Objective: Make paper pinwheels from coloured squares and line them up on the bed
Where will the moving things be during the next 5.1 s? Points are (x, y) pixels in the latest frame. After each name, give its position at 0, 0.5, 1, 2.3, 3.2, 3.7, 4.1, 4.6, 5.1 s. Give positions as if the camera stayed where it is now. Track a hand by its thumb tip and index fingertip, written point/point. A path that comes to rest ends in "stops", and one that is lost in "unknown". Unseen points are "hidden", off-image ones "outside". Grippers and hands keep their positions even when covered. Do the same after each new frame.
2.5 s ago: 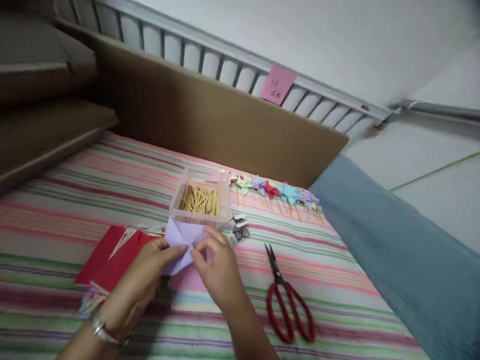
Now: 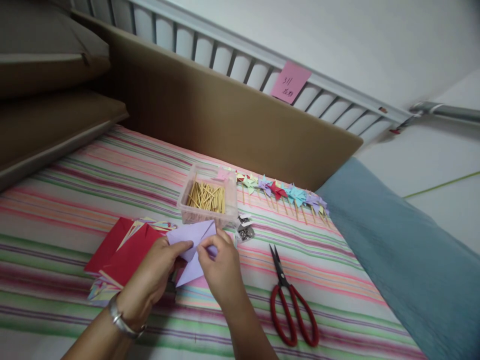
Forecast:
lilac paper pinwheel: (194, 247) (195, 247) (195, 245) (202, 248) (181, 233) (195, 242) (195, 244) (197, 247) (199, 254)
left hand: (197, 241)/(194, 244) (200, 243)/(201, 240) (202, 249)/(202, 235) (205, 246)/(202, 244) (182, 230)/(181, 231) (200, 243)/(199, 242) (200, 245)/(198, 244) (201, 247)/(201, 247) (199, 258)/(197, 262)
right hand: (203, 246)/(200, 251) (204, 247)/(200, 251) (204, 248)/(199, 252) (204, 245)/(216, 220) (186, 261)/(180, 261) (198, 249)/(197, 251) (198, 248)/(195, 251) (200, 250)/(198, 252) (201, 256)/(210, 217)

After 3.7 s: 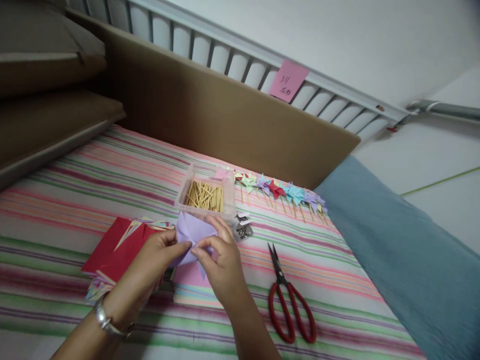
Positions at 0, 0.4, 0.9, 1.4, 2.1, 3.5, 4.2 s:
lilac paper pinwheel: (193, 241) (192, 243) (194, 246) (196, 253) (204, 253) (177, 233) (190, 242)
left hand: (197, 242)/(196, 241) (198, 244)/(196, 243) (198, 246)/(198, 246) (196, 257)/(194, 261) (202, 250)/(201, 240) (178, 229)/(176, 229) (197, 242)/(197, 235)
right hand: (195, 248)/(195, 250) (196, 247)/(193, 249) (198, 249)/(196, 250) (199, 254)/(208, 216) (207, 253)/(210, 220) (192, 253)/(184, 255) (199, 245)/(195, 248)

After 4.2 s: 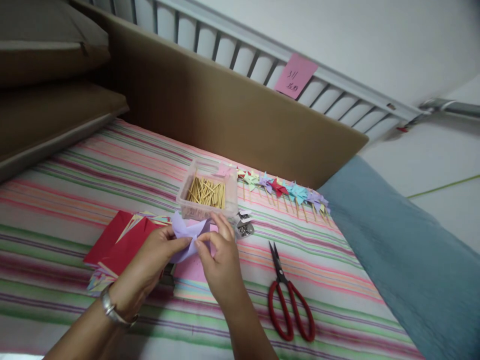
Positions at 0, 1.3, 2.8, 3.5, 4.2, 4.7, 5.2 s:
lilac paper pinwheel: (191, 237) (198, 250) (187, 233) (181, 230) (191, 237) (192, 240) (195, 241)
left hand: (198, 238)/(198, 231) (199, 259)/(204, 264) (189, 229)/(189, 226) (184, 229)/(183, 228) (197, 236)/(197, 231) (199, 239)/(199, 235) (201, 241)/(201, 235)
right hand: (200, 241)/(196, 244) (207, 256)/(197, 227) (198, 242)/(203, 221) (197, 249)/(186, 248) (199, 242)/(195, 245) (202, 242)/(197, 247) (202, 245)/(197, 249)

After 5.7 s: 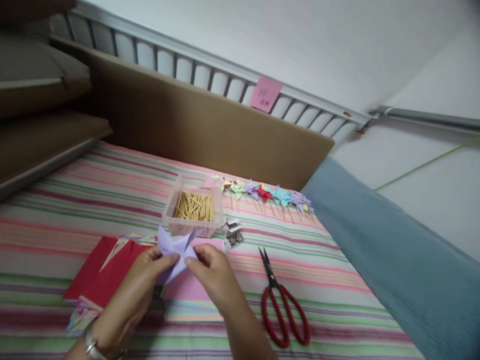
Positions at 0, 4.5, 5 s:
right hand: (189, 257)/(188, 255) (213, 264)/(207, 265) (209, 279)/(204, 280)

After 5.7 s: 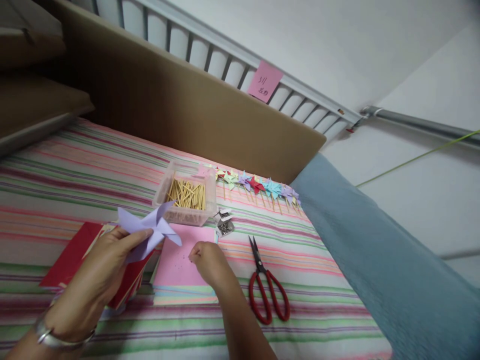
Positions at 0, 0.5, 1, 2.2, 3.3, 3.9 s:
lilac paper pinwheel: (153, 229) (152, 229) (163, 234) (174, 242) (177, 244) (179, 245)
small metal pin: hidden hidden (191, 244) (179, 245) (181, 247) (183, 247)
left hand: (158, 231)/(153, 235) (158, 233)/(155, 233) (167, 234)/(165, 232) (181, 241)/(181, 238) (184, 243)/(182, 236) (189, 246)/(188, 238)
right hand: (196, 258)/(189, 263) (195, 262)/(188, 261) (199, 244)/(195, 248) (183, 245)/(180, 248) (185, 246)/(186, 248) (185, 247)/(188, 249)

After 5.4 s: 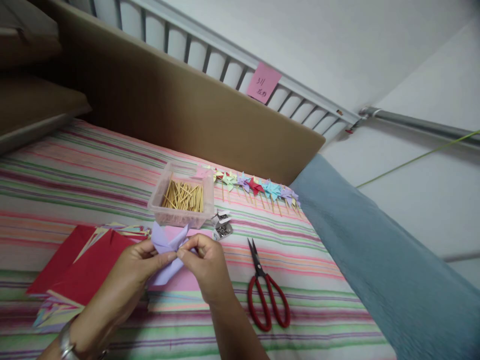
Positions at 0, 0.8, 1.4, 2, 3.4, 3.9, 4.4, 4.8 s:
lilac paper pinwheel: (171, 251) (173, 246) (164, 241) (167, 250) (81, 211) (24, 206) (78, 244) (127, 278)
left hand: (181, 251)/(175, 254) (180, 248)/(179, 236) (168, 241)/(169, 234) (177, 248)/(175, 246) (97, 213)/(85, 207) (42, 209)/(29, 196) unknown
right hand: (179, 252)/(184, 254) (180, 250)/(181, 248) (177, 249)/(184, 232) (176, 250)/(176, 250) unknown

